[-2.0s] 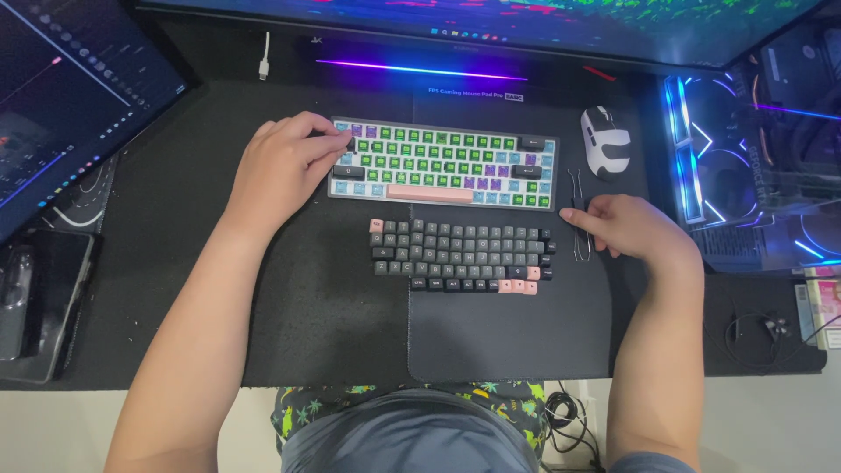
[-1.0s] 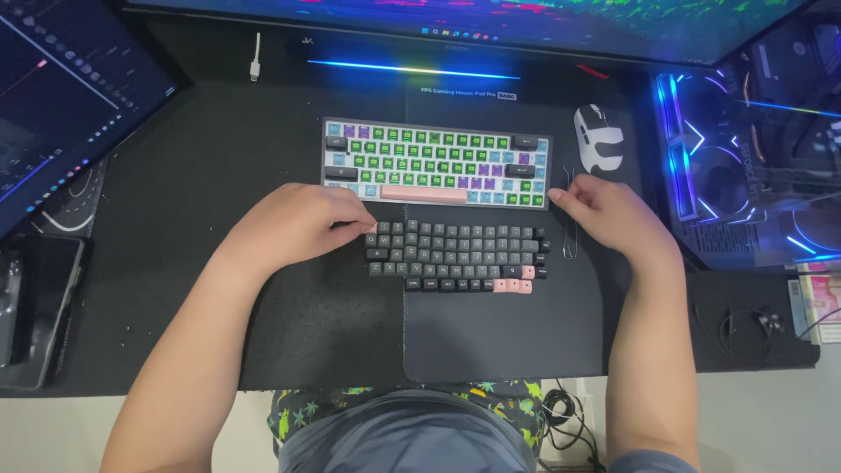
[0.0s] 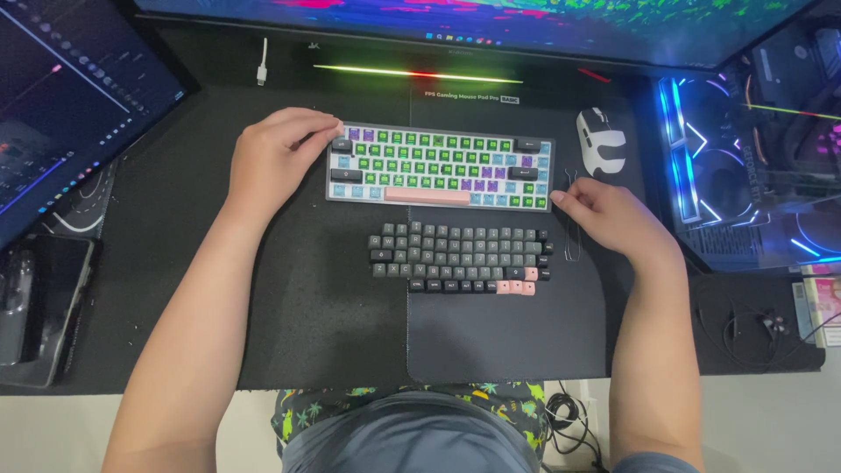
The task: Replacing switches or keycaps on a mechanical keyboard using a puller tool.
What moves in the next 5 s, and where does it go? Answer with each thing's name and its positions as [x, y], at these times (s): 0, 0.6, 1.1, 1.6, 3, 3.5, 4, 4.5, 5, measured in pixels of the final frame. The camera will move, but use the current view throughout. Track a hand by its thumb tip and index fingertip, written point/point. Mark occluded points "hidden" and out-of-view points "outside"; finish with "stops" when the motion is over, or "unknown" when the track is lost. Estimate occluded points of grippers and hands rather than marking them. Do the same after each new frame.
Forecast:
grey letter keycap: [374, 242] [374, 242] [374, 242] [376, 240] [360, 145] stops
grey number keycap: [388, 229] [388, 229] [388, 229] [388, 229] [388, 229] [388, 229] [390, 225] [393, 227] [354, 129]
left hand: [332, 132]/[339, 122] [326, 147]/[340, 133] [324, 155]/[340, 136] [369, 241]/[374, 241] [350, 158]/[360, 148] [351, 163]/[362, 155] [380, 224]/[395, 227] [379, 229]/[390, 229] [346, 134]/[355, 124]

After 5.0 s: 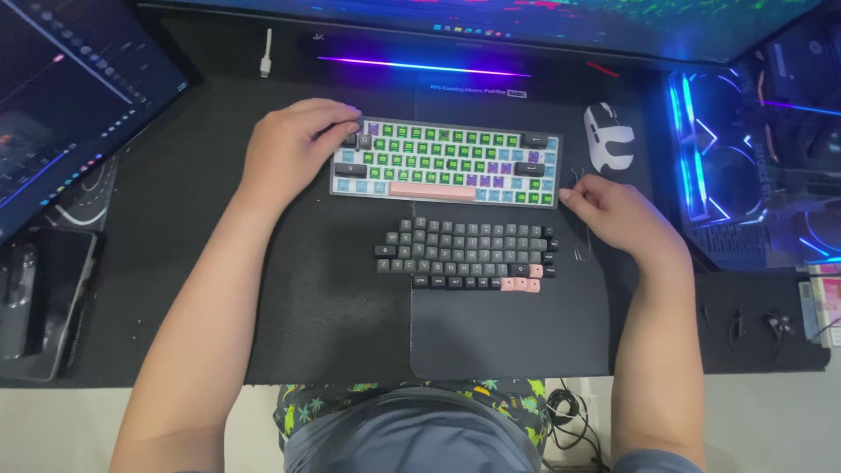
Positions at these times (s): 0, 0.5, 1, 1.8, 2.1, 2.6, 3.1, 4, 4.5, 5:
small black keycap: [548, 231] [548, 231] [546, 229] [551, 224] [576, 191] [553, 137] stops
black Caps Lock keycap: [385, 251] [385, 251] [385, 251] [385, 251] [385, 251] [385, 251] [385, 251] [383, 247] [357, 234] [347, 152]
left hand: [351, 128]/[360, 118] [357, 142]/[361, 134] [376, 195]/[369, 202] [357, 217]/[349, 232] [357, 218]/[352, 231] [358, 222]/[358, 222] [368, 239]/[371, 235] [365, 251]/[368, 248] [350, 237]/[355, 232] [336, 163]/[346, 154]
right hand: [568, 198]/[574, 212] [571, 197]/[575, 208] [551, 235]/[543, 224] [563, 236]/[557, 219] [578, 204]/[575, 193] [556, 144]/[559, 135] [556, 145]/[553, 134] [562, 166]/[557, 157] stops

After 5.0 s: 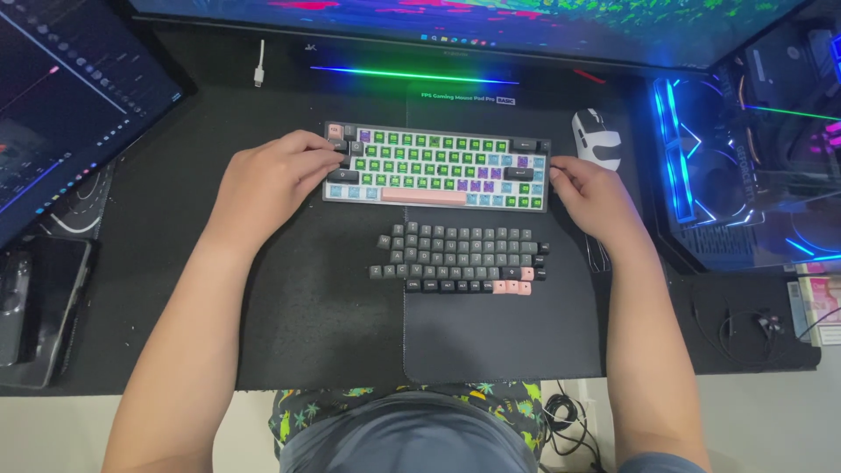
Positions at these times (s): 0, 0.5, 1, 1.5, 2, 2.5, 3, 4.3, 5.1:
grey letter keycap: [384, 242] [384, 242] [384, 242] [385, 240] [371, 149] stops
grey letter keycap: [376, 272] [376, 272] [376, 272] [376, 272] [376, 272] [376, 272] [376, 272] [370, 179] [370, 179]
left hand: [330, 170]/[340, 162] [329, 179]/[335, 174] [366, 225]/[371, 217] [370, 247]/[373, 246] [365, 156]/[372, 146] [370, 160]/[375, 157] [370, 197]/[378, 178] [363, 184]/[369, 182] [355, 199]/[369, 180]
right hand: [552, 172]/[545, 162] [552, 172]/[545, 161] [549, 171]/[544, 162] [549, 173]/[543, 163] [549, 174]/[543, 162] [550, 175]/[544, 165] [553, 179]/[548, 170] [552, 185]/[543, 172] [548, 240]/[549, 233]

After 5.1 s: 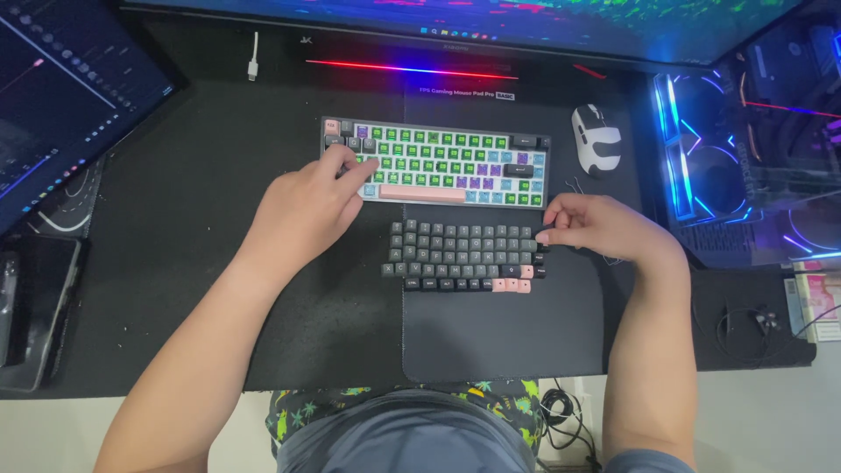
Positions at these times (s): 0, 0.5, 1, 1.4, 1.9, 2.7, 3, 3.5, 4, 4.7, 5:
small black keycap: [543, 243] [558, 206] [542, 152] stops
small black keycap: [537, 258] [537, 258] [537, 258] [537, 258] [537, 258] [555, 192] [560, 172] [556, 159] [549, 170] [540, 169] [540, 167]
left hand: [352, 195]/[366, 176] [358, 208]/[375, 194] [362, 219]/[379, 206] [363, 222]/[382, 206] [362, 220]/[380, 201] [365, 220]/[379, 205] [365, 222]/[380, 208] [366, 222]/[379, 208] [365, 220]/[374, 212] [367, 223]/[371, 218] [365, 220]/[369, 217]
right hand: [547, 237]/[548, 229] [563, 217]/[556, 201] [549, 156]/[546, 150] [549, 154]/[549, 150] [554, 244]/[555, 240] [568, 210]/[565, 201] [555, 199]/[556, 162] [561, 169]/[558, 156] [556, 182]/[554, 163] [546, 176]/[541, 170] [552, 219]/[569, 207]

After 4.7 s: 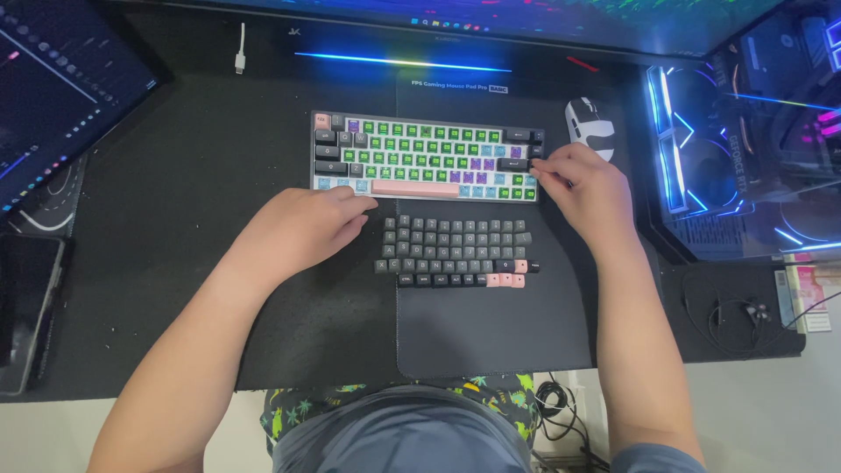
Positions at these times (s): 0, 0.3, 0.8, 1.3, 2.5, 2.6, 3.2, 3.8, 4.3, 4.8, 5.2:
small black keycap: [534, 267] [534, 267] [554, 226] [539, 177] [532, 178] stops
grey backslash keycap: [523, 238] [523, 238] [523, 238] [523, 238] [523, 238] [523, 238] [549, 223] [518, 148] stops
left hand: [361, 221]/[365, 216] [359, 218]/[363, 215] [361, 222]/[371, 206] [359, 220]/[362, 217] [359, 218]/[361, 213] [360, 220]/[360, 216] [358, 219]/[361, 213] [360, 221]/[360, 218] [362, 220]/[371, 212] [370, 236]/[382, 228] [383, 223]/[391, 222]
right hand: [541, 173]/[536, 167] [547, 216]/[564, 204] [554, 241]/[552, 227] [542, 190]/[541, 174] [546, 207]/[546, 193] [539, 227]/[547, 222] [555, 233]/[553, 219] [528, 156]/[521, 148] [521, 168]/[518, 155] [543, 164]/[565, 115] [543, 163]/[561, 118]

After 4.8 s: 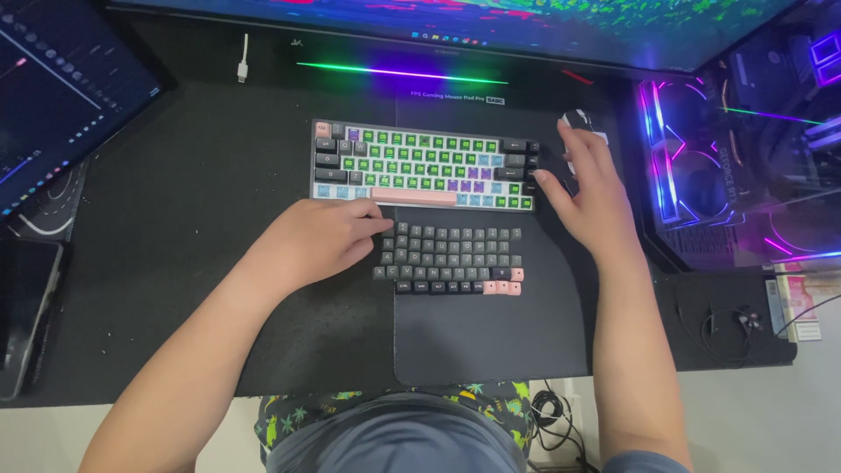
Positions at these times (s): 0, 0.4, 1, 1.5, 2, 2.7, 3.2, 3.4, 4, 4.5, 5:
grey number keycap: [389, 231] [391, 228] [356, 130] stops
grey symbol keycap: [516, 233] [516, 233] [516, 233] [516, 233] [517, 230] [508, 145] [492, 145] stops
left hand: [369, 244]/[380, 235] [382, 231]/[390, 229] [343, 137]/[356, 129] [357, 150]/[356, 143] [362, 177]/[369, 163] [363, 235]/[353, 247] [364, 234]/[358, 243] [365, 235]/[360, 243] [377, 241]/[388, 232] [393, 234]/[399, 224] [394, 229]/[405, 216]
right hand: [540, 174]/[560, 127] [539, 173]/[557, 130] [535, 181]/[537, 161] [536, 213]/[528, 219] [527, 236]/[519, 223] [511, 158]/[511, 141] [498, 149]/[495, 138] [495, 150]/[493, 139] [551, 140]/[542, 116] [556, 156]/[554, 141] [549, 160]/[549, 148]

